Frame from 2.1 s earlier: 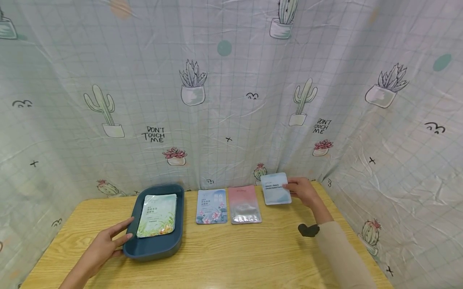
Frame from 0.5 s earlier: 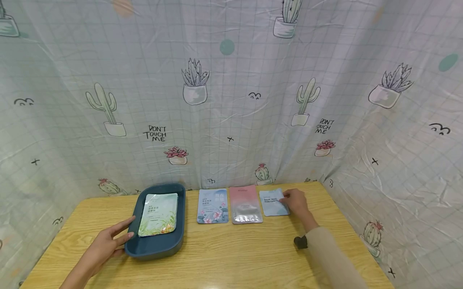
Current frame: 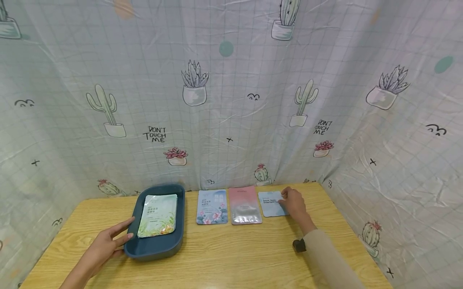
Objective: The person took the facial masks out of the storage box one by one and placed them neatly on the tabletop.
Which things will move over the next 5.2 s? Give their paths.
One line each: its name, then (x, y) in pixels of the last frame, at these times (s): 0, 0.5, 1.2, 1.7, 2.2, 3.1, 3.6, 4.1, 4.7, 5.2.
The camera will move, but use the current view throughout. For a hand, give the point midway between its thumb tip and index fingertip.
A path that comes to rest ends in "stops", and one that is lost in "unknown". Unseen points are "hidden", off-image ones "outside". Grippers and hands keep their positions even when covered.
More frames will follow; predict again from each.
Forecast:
right hand: (280, 199) (266, 191) (215, 191) (184, 194) (168, 194) (160, 198) (161, 209) (164, 206) (165, 199) (163, 207)

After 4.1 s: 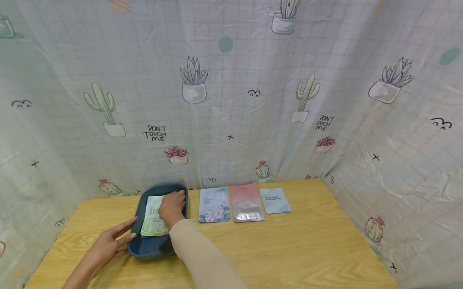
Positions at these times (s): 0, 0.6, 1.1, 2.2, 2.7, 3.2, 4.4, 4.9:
green leafy mask packet: (157, 215) (157, 215) (158, 215) (155, 211) (158, 199) (167, 195) (204, 191) (218, 195)
right hand: (166, 205) (166, 198) (165, 206) (158, 205) (160, 194) (169, 188) (211, 188) (225, 194)

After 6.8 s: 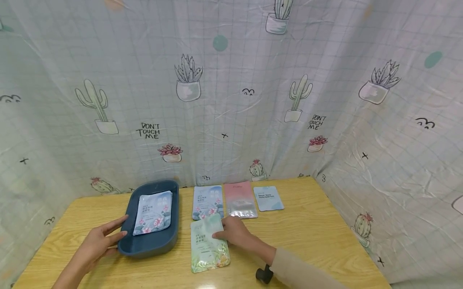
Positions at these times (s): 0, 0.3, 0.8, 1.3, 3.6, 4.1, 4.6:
right hand: (212, 236) (213, 239) (220, 241) (221, 240) unknown

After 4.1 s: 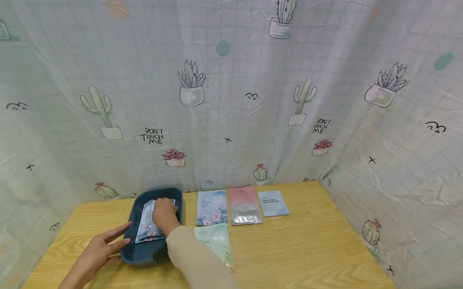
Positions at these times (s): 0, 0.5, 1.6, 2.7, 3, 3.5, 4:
blue floral mask packet: hidden (155, 223) hidden (159, 211) (163, 204) (176, 198) (204, 201)

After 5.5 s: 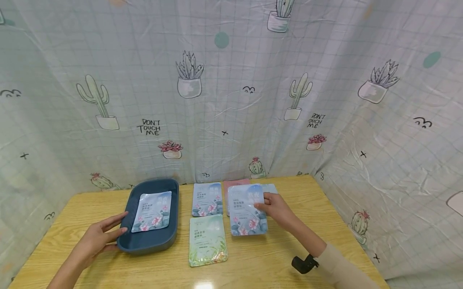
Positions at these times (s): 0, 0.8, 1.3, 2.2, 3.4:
blue floral mask packet: (247, 210) (249, 227) (249, 233) (247, 237) (247, 238)
right hand: (253, 204) (253, 219) (255, 228) (258, 229) (205, 206)

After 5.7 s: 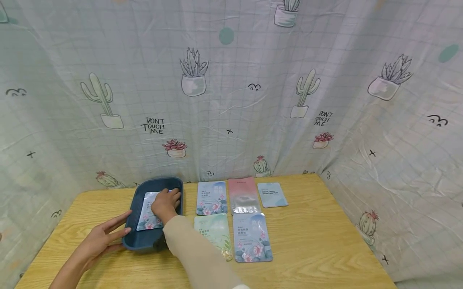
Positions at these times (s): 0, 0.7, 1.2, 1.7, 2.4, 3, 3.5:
blue floral mask packet: (153, 210) (154, 211) (153, 211) (152, 211) (151, 208) (160, 200) (170, 194)

